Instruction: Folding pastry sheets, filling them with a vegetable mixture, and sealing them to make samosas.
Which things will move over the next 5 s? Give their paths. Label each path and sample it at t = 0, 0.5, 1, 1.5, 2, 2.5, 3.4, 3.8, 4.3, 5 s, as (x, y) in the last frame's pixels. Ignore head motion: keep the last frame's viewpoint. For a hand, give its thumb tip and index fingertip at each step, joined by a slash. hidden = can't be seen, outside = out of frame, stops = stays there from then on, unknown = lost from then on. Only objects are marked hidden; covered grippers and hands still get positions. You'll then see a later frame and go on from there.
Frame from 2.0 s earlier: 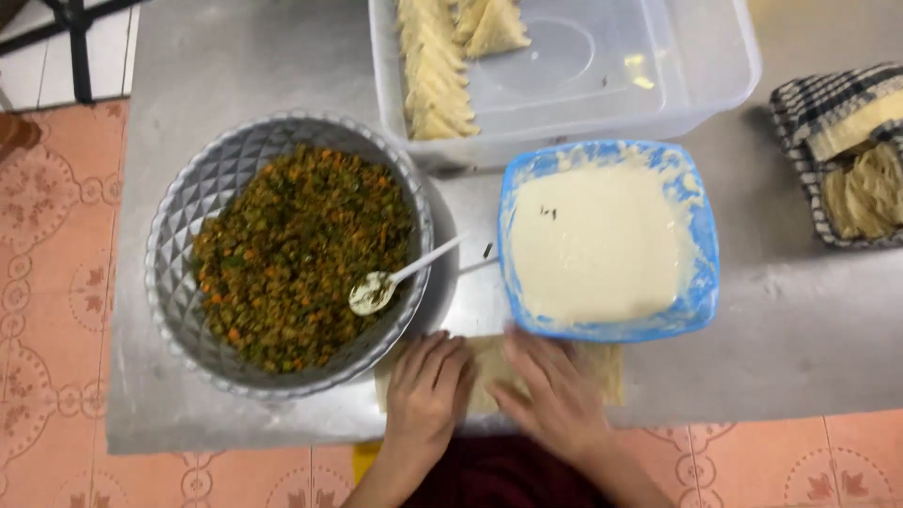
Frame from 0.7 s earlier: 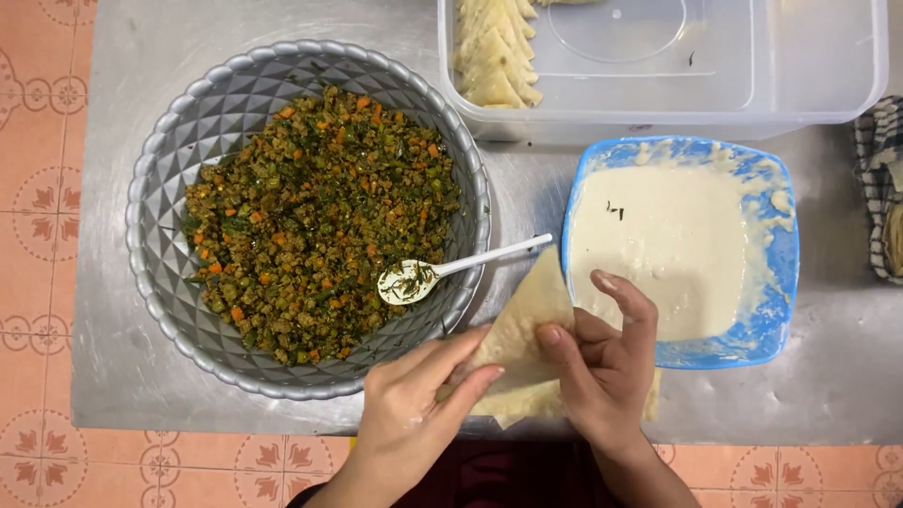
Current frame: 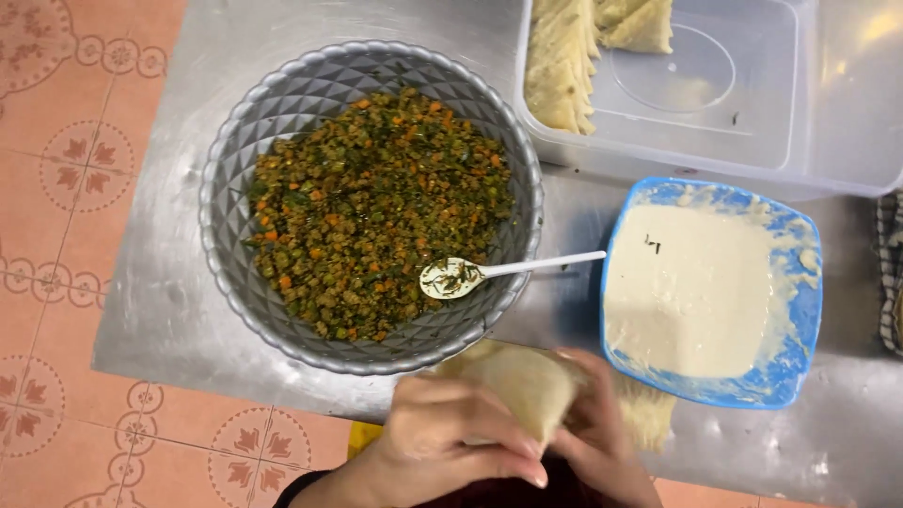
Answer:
white plastic spoon: (485, 271) (485, 271) (485, 271) (485, 271) (443, 165) (392, 225) (389, 180) (410, 222) (450, 246) (447, 266)
thin pastry sheet (samosa wrapper): (519, 394) (515, 407) (534, 440) (482, 446) (248, 235) (256, 253) (384, 220) (363, 233) (282, 221) (286, 222)
left hand: (539, 475)/(531, 449) (493, 450)/(488, 439) (454, 445)/(497, 425) outside/(495, 463) (324, 250)/(308, 228) (328, 265)/(295, 228) (419, 266)/(400, 212) (403, 280)/(395, 219) (336, 251)/(319, 209) (333, 251)/(320, 223)
right hand: (541, 430)/(572, 353) (531, 431)/(567, 344) (551, 422)/(563, 391) (535, 323)/(525, 265) (477, 159)/(444, 156) (415, 222)/(414, 211) (462, 204)/(450, 206) (474, 273)/(476, 251) (495, 237)/(473, 239) (491, 251)/(466, 262)

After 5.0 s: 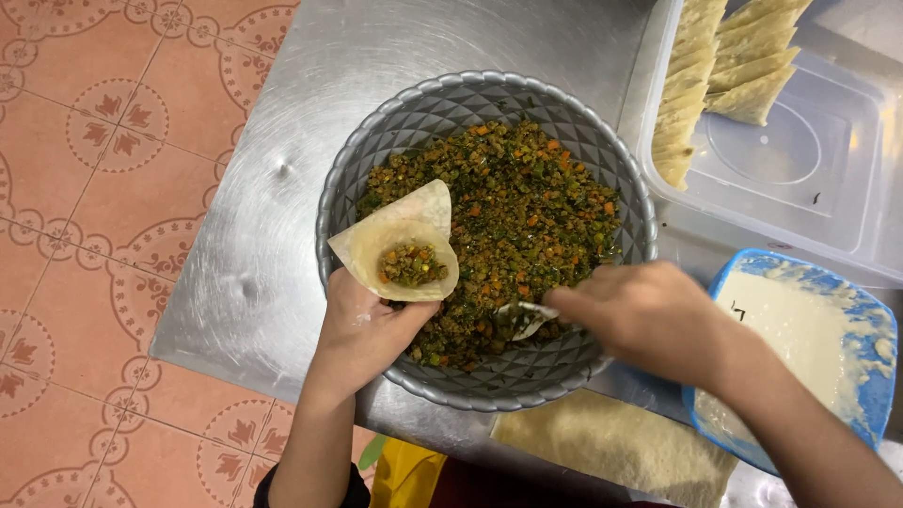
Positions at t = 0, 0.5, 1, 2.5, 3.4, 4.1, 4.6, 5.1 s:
white plastic spoon: (545, 313) (574, 261) (576, 273) (573, 295) stops
thin pastry sheet (samosa wrapper): (402, 250) (411, 255) (426, 272) (589, 354) (597, 359) (549, 367) (580, 377) (600, 421)
left hand: (444, 286)/(437, 256) (447, 290)/(438, 265) (446, 309)/(456, 277) (575, 398)/(569, 362) (550, 399)/(533, 368) (554, 432)/(565, 416) (601, 446)/(560, 394) (545, 423)/(579, 407)
right hand: (590, 304)/(565, 312) (618, 266)/(615, 274) (598, 292)/(608, 263) (583, 397)/(570, 352) (589, 384)/(589, 347) (622, 356)/(617, 294) (593, 430)/(637, 330) (613, 415)/(655, 339)

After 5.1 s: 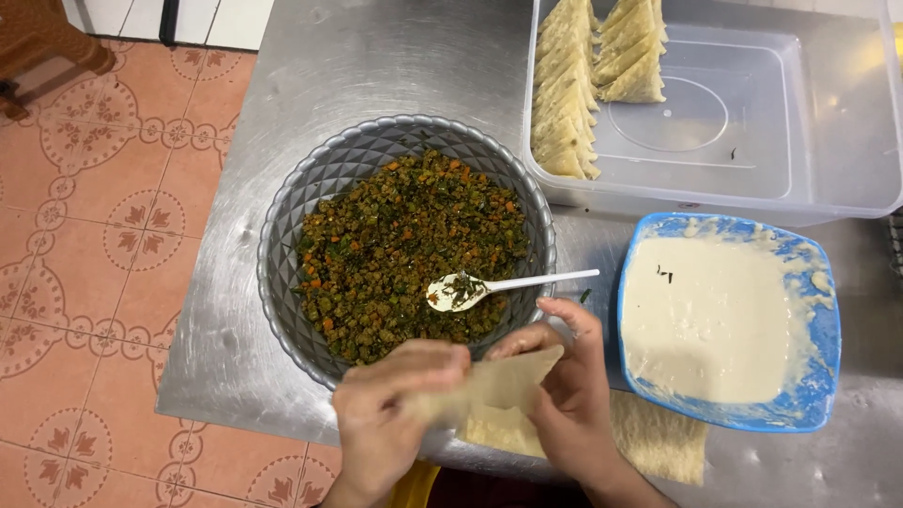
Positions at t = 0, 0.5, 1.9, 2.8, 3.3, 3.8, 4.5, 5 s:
thin pastry sheet (samosa wrapper): (491, 384) (504, 437) (582, 463) (571, 376) (567, 390) (541, 361) (565, 373) (573, 387)
left hand: (432, 391)/(467, 373) (486, 453)/(472, 453) (607, 496)/(618, 428) (587, 403)/(576, 332) (573, 412)/(568, 344) (546, 378)/(524, 304) (570, 405)/(558, 329) (580, 421)/(570, 334)
right hand: (507, 378)/(540, 305) (532, 452)/(511, 356) (622, 497)/(593, 451) (751, 389)/(650, 370) (670, 398)/(589, 381) (629, 392)/(638, 368) (770, 370)/(682, 353) (662, 400)/(574, 387)

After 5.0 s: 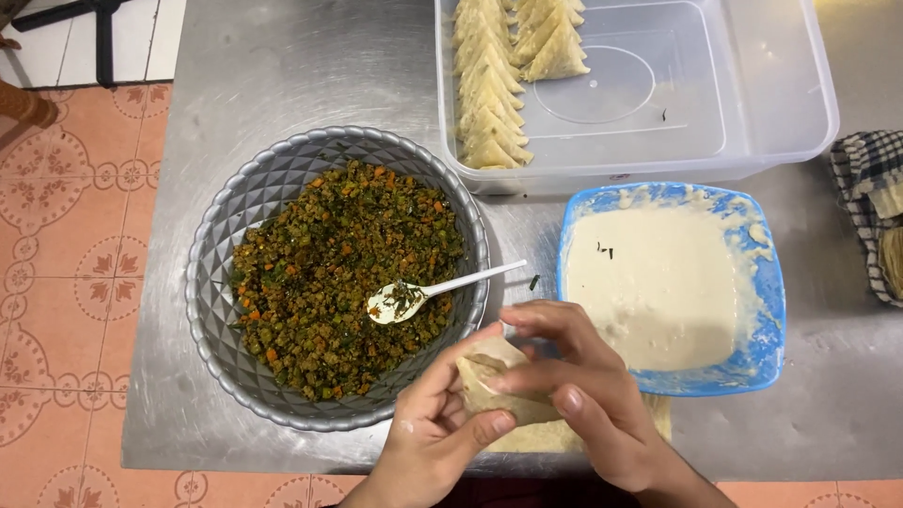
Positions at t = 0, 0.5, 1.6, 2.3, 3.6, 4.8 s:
thin pastry sheet (samosa wrapper): (504, 384) (496, 383) (522, 450) (505, 405) (551, 92) outside
left hand: (511, 418)/(498, 330) (496, 413)/(492, 340) (507, 471)/(503, 418) (498, 402)/(495, 385) (554, 128)/(555, 82) (522, 35)/(557, 20)
right hand: (566, 391)/(493, 387) (549, 423)/(556, 376) (544, 413)/(548, 409) (543, 414)/(560, 386) unknown

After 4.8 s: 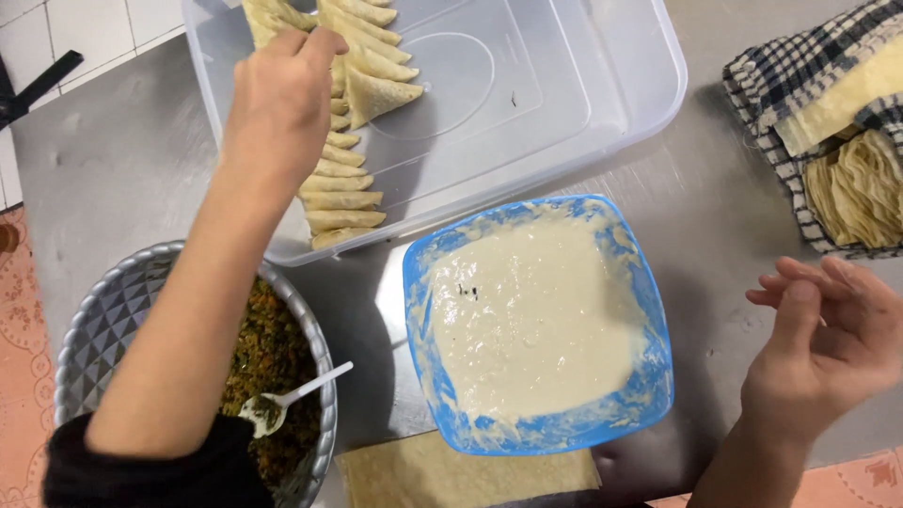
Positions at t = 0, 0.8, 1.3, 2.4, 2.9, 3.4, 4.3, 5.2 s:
thin pastry sheet (samosa wrapper): (470, 476) (470, 476) (452, 465) (459, 470) outside outside outside outside
left hand: (295, 80)/(332, 46) outside outside/(507, 480) outside outside outside outside outside
right hand: (810, 282)/(828, 267) (573, 465)/(585, 440) (516, 489)/(536, 462) (549, 507)/(569, 501) (515, 459)/(529, 433) outside/(420, 486) outside/(415, 491) outside

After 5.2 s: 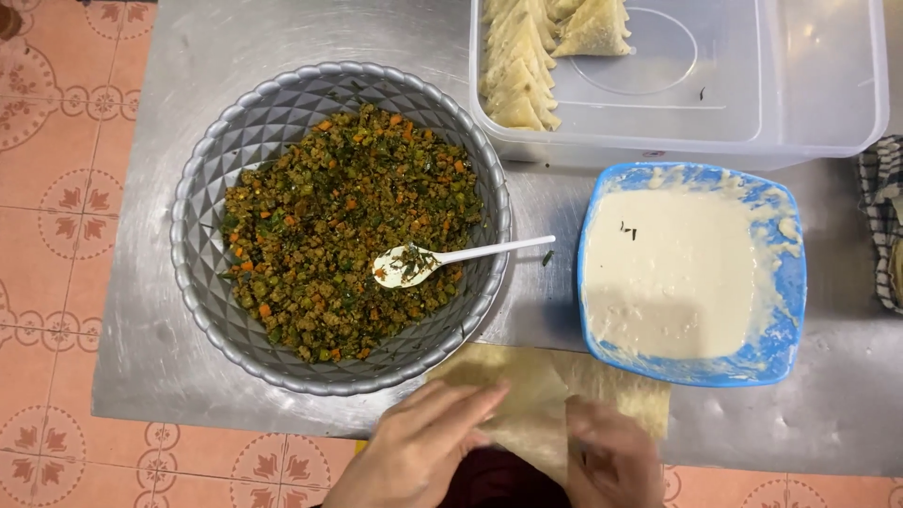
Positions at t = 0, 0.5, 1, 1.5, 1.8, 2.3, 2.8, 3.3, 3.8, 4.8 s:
white plastic spoon: (440, 258) (440, 258) (440, 258) (441, 257) (446, 237) (395, 292) (402, 298) (418, 256) (336, 258) (459, 250)
thin pastry sheet (samosa wrapper): (533, 416) (517, 472) (377, 360) (271, 273) (255, 245) (272, 266) (269, 262) (306, 254) (352, 252) (338, 269)
left hand: (487, 440)/(507, 391) (463, 507)/(488, 478) (468, 490)/(456, 479) (346, 313)/(321, 265) (323, 278)/(301, 234) (287, 287)/(306, 246) (313, 285)/(296, 242) (305, 277)/(314, 274) (364, 287)/(349, 249) (357, 303)/(354, 258)
right hand: (552, 437)/(577, 426) (561, 457)/(541, 446) (523, 481)/(479, 455) (481, 285)/(453, 254) (495, 228)/(444, 219) (453, 272)/(398, 281) (434, 276)/(407, 286) (441, 241)/(433, 237) (364, 281)/(360, 278) (502, 254)/(498, 256)

